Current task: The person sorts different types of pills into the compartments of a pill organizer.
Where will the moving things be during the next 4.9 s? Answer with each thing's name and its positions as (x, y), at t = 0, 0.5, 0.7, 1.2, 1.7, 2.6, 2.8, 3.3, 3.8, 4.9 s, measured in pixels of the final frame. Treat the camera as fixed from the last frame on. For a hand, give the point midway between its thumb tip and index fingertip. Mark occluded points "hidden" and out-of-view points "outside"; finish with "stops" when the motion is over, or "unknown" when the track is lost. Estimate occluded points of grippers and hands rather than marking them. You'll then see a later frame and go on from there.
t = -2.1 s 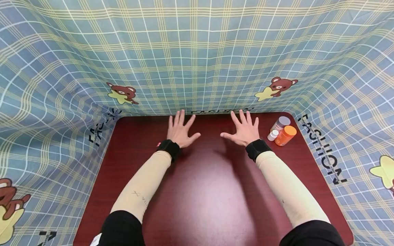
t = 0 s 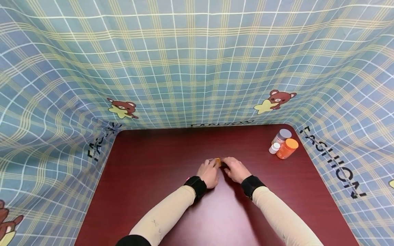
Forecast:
small multicolored pill organizer: (217, 162) (200, 174) (198, 176) stops
left hand: (219, 170) (201, 181) (199, 185) stops
right hand: (223, 166) (206, 178) (204, 180) (203, 181) (203, 181) (204, 181) (204, 180) (204, 174) (203, 166) (201, 166)

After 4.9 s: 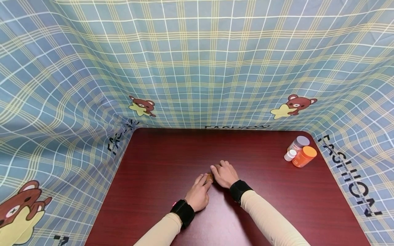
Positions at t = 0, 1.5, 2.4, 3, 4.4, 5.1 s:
small white pill bottle: (290, 155) (288, 155) (283, 157) (265, 140) (215, 153) (217, 151)
white bottle cap: (292, 152) hidden (285, 154) (266, 137) (215, 149) (218, 147)
left hand: (209, 188) (212, 186) (212, 185) (212, 186) (219, 153) (220, 152)
right hand: (213, 167) (290, 154) (284, 158) (264, 140) (215, 156) (217, 148)

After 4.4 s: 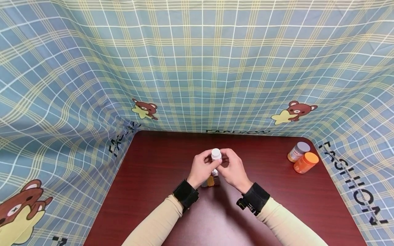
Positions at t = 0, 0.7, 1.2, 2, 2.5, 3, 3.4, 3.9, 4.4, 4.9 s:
small white pill bottle: (216, 156) (218, 155) (217, 159) (216, 162) (214, 162) (216, 163) (216, 163) (214, 164) (212, 168) (213, 169)
white bottle cap: (216, 152) (219, 151) (218, 155) (217, 159) (215, 159) (216, 159) (217, 160) (215, 161) (212, 164) (214, 166)
left hand: (220, 156) (221, 155) (219, 159) (217, 163) (215, 163) (216, 164) (217, 164) (214, 165) (213, 168) (214, 171)
right hand: (216, 159) (219, 151) (217, 155) (216, 157) (214, 158) (215, 159) (216, 158) (214, 160) (212, 164) (214, 166)

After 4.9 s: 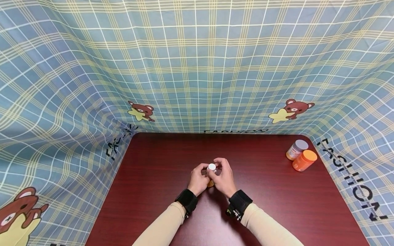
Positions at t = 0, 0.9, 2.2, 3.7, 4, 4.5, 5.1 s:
white bottle cap: (212, 167) (212, 168) (213, 166) (231, 159) (241, 159) (253, 165) (253, 167)
right hand: (212, 166) (212, 167) (213, 167) (232, 159) (241, 158) (253, 164) (253, 167)

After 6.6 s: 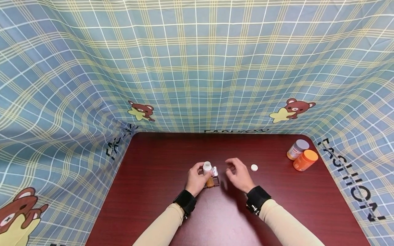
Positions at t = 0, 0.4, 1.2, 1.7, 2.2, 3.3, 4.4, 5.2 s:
small white pill bottle: (207, 168) (209, 168) (212, 170) (213, 170) (222, 169) (223, 174) (220, 176) (218, 174)
left hand: (210, 169) (212, 168) (216, 172) (216, 171) (210, 173) (211, 188) stops
right hand: (227, 166) (213, 173) (214, 173) (215, 172) (223, 171) (224, 175) (221, 175) (217, 174)

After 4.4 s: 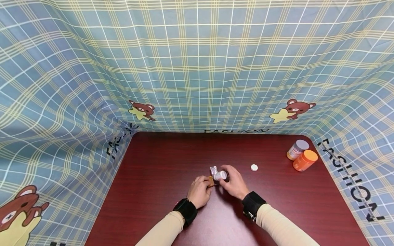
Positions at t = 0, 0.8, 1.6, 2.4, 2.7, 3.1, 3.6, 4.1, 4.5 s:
small multicolored pill organizer: (211, 181) (210, 179) (209, 172) (207, 167) stops
small white pill bottle: (220, 176) (218, 174) (217, 167) (217, 162) (215, 157) (209, 156) (204, 155) (202, 157) (203, 158)
left hand: (211, 188) (211, 188) (210, 181) (209, 172) (211, 162) (213, 158) (207, 156) stops
right hand: (221, 175) (217, 174) (217, 167) (220, 164) (218, 161) (213, 160) (234, 154) (252, 165) (254, 166)

